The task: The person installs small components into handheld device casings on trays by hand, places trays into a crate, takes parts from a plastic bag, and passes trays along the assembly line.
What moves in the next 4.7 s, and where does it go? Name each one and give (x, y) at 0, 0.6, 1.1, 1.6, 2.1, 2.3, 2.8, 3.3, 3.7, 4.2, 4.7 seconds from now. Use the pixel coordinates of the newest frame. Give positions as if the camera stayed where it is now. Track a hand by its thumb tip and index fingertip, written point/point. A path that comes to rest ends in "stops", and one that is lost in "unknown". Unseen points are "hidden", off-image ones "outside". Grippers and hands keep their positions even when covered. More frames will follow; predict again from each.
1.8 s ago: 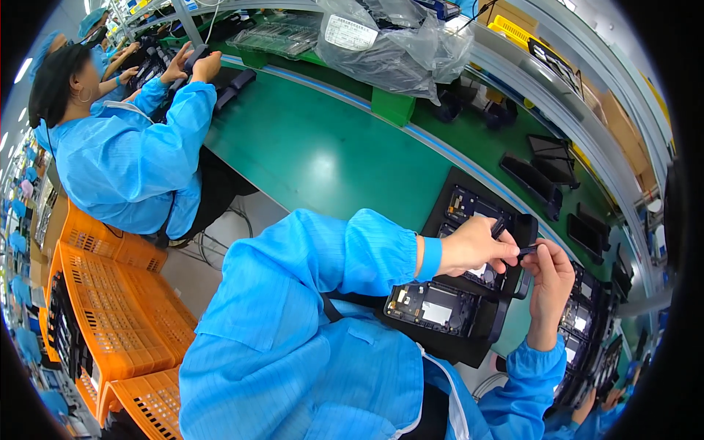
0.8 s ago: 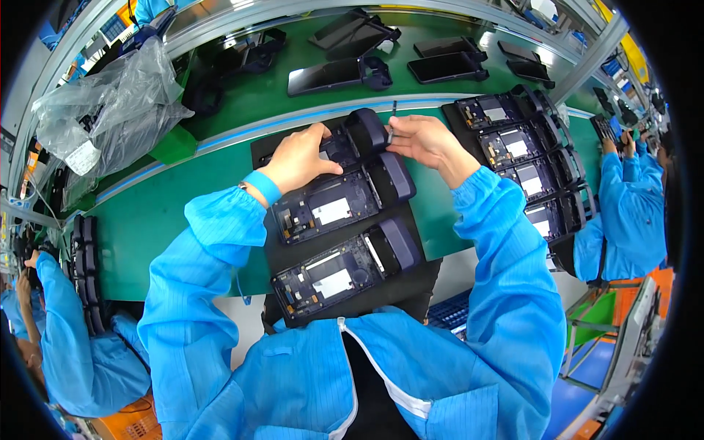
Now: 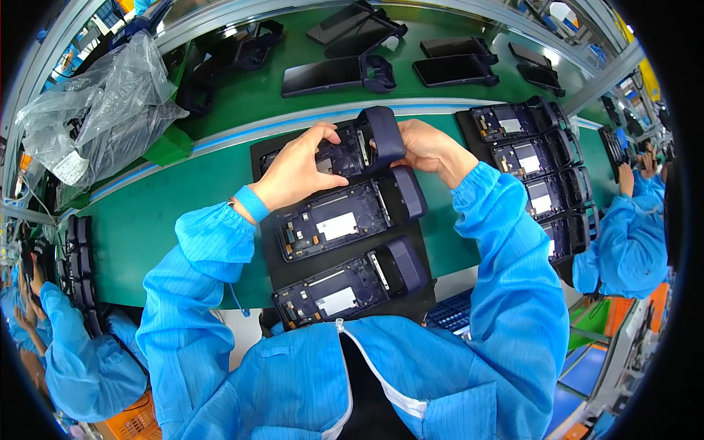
dark purple device casing: (337, 152) (336, 155) (313, 183) stops
small black strip: hidden hidden (401, 147) (436, 128) (437, 129) (430, 126) (433, 128) (439, 127) (431, 154) (423, 180) hidden
bunch of small black strips: hidden hidden hidden (410, 136) (406, 141) (396, 138) (398, 136) (389, 136) hidden hidden hidden
left hand: (343, 181)/(336, 144) (350, 181)/(342, 142) (420, 164)/(408, 147) (430, 142)/(422, 145) (423, 152)/(413, 145) (415, 148)/(411, 149) (419, 154)/(416, 153) (414, 146)/(409, 142) (409, 189)/(405, 174) (355, 235)/(355, 185) (343, 239)/(348, 187)
right hand: (374, 142)/(372, 141) (385, 135)/(380, 132) (408, 138)/(400, 130) (448, 116)/(444, 115) (455, 111)/(448, 108) (450, 109)/(444, 106) (448, 109)/(442, 106) (462, 110)/(451, 109) (499, 168)/(495, 168) (433, 163)/(429, 169) (407, 174)/(395, 178)

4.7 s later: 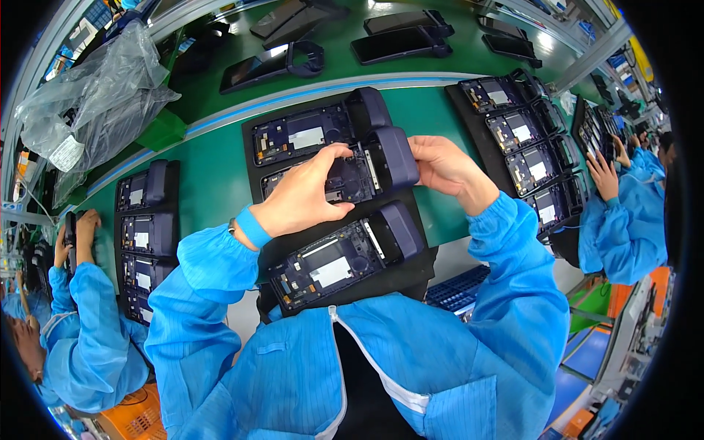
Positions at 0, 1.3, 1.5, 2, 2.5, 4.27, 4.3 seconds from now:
dark purple device casing: (344, 176) (339, 178) (338, 176) (329, 177) stops
dark purple device casing: (343, 258) (343, 258) (343, 258) (343, 258) (343, 258) (352, 237) (350, 234)
left hand: (348, 205)/(350, 153) (344, 204)/(345, 158) (354, 199)/(352, 160) (352, 184)/(362, 178) (351, 194)/(353, 190) (338, 270)/(338, 228) (333, 268)/(334, 228)
right hand: (406, 141)/(395, 146) (395, 152)/(392, 144) (393, 145)/(383, 126) (380, 155)/(379, 153) (391, 168)/(383, 162) (378, 221)/(379, 212) (380, 218)/(380, 210)

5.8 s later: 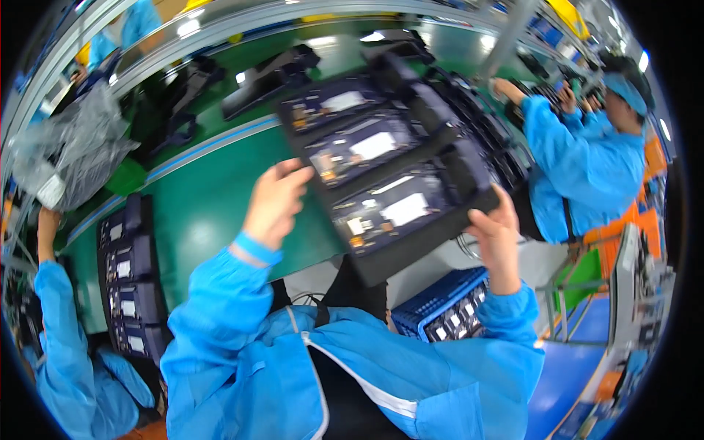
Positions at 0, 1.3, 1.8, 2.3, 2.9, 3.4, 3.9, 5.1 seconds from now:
dark purple device casing: (348, 99) (418, 126) (418, 126) (418, 126) (418, 126) (418, 126) (418, 126) hidden
dark purple device casing: (376, 140) (440, 174) (440, 174) (440, 174) (440, 174) (440, 174) (440, 174) hidden
dark purple device casing: (409, 200) (460, 233) (460, 233) (460, 233) (460, 233) (460, 233) (460, 233) hidden
black foam tray, three casings: (385, 170) (438, 200) (438, 200) (438, 200) (438, 200) (438, 200) (438, 200) hidden
black foam tray, four casings: (132, 280) (132, 280) (126, 306) (127, 300) (180, 291) (203, 265) (286, 206) outside
bunch of small black strips: hidden (217, 384) (143, 347) (132, 337) (130, 292) (129, 271) (174, 209) (323, 106)
left hand: (311, 170)/(305, 164) (221, 369)/(223, 357) (140, 335)/(142, 325) (138, 326)/(144, 319) (139, 287)/(143, 285) (143, 273)/(140, 261) (198, 218)/(189, 195) (320, 101)/(330, 106)
right hand: (476, 213)/(488, 182) (239, 312)/(238, 303) (226, 323)/(214, 309) (239, 308)/(234, 293) (294, 310)/(289, 283) (270, 295)/(283, 257) (370, 237)/(388, 213) (511, 243)/(524, 208)

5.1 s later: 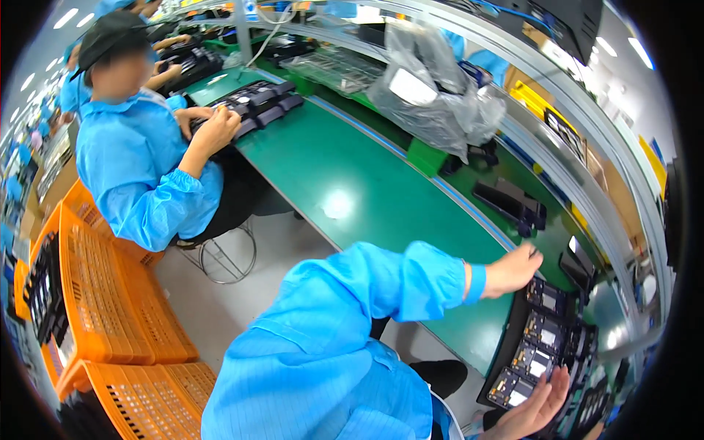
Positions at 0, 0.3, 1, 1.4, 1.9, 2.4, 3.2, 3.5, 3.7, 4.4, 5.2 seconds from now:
clear plastic parts bag: (438, 101) (438, 101) (435, 89) (458, 106) (459, 97) (464, 81) (463, 103) (451, 110) (443, 123) (450, 127) (449, 128)
left hand: (537, 249)/(533, 255) (458, 83)/(455, 83) (445, 79)/(439, 74) (463, 117)/(462, 106) (460, 105)/(457, 95) (461, 87)/(455, 79) (468, 103)/(463, 96) (460, 116)/(458, 112) (451, 112)/(449, 110) (452, 107)/(449, 112) (450, 97)/(447, 93)
right hand: (552, 382)/(568, 371) (527, 210)/(527, 186) (481, 92)/(474, 85) (493, 109)/(488, 102) (487, 98)/(486, 93) (490, 88)/(489, 84) (495, 110)/(493, 101) (486, 133)/(481, 113) (487, 138)/(485, 119) (475, 171)/(473, 160) (458, 181)/(455, 174)

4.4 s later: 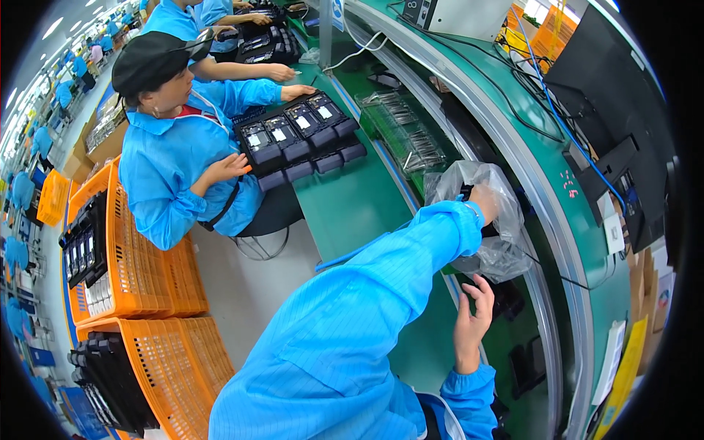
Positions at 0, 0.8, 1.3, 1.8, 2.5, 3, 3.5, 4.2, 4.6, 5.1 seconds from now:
black foam tray, four casings: (295, 130) (295, 130) (295, 130) (359, 245) (355, 258) (361, 298) (403, 336) stops
clear plastic parts bag: (484, 220) (483, 221) (483, 221) (483, 221) (483, 221) (483, 221) (483, 221) (483, 221) (483, 221) (471, 201)
left hand: (495, 204)/(490, 206) (488, 214)/(489, 206) (321, 343)/(331, 338) (277, 294)/(286, 293) (290, 302)/(294, 286) (315, 338)/(324, 327) (388, 378)/(396, 369) (340, 374)/(349, 373) (452, 207)/(460, 203) (474, 192)/(476, 170)
right hand: (464, 296)/(468, 289) (449, 296)/(450, 290) (414, 308)/(412, 304) (394, 298)/(394, 298) (416, 285)/(403, 288) (429, 313)/(420, 308) (482, 351)/(470, 334) (475, 378)/(479, 368) (473, 265)/(479, 256) (524, 199)/(522, 200)

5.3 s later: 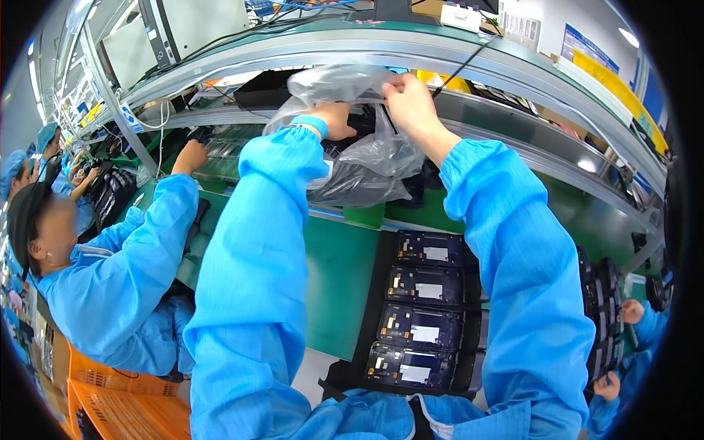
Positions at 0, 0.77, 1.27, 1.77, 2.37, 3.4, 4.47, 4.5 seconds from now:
clear plastic parts bag: (352, 143) (371, 134) (382, 129) (393, 126) hidden (361, 151) (359, 124) (374, 127)
left hand: (351, 136)/(341, 114) (358, 143)/(363, 122) (358, 142)/(364, 126) (369, 124)/(375, 112) unknown
right hand: (384, 87)/(386, 86) (435, 120)/(428, 108) (470, 138)/(460, 132) (500, 164)/(489, 159) (492, 182)/(483, 182) (323, 73)/(326, 82) (352, 65)/(347, 72) (379, 74)/(371, 84)

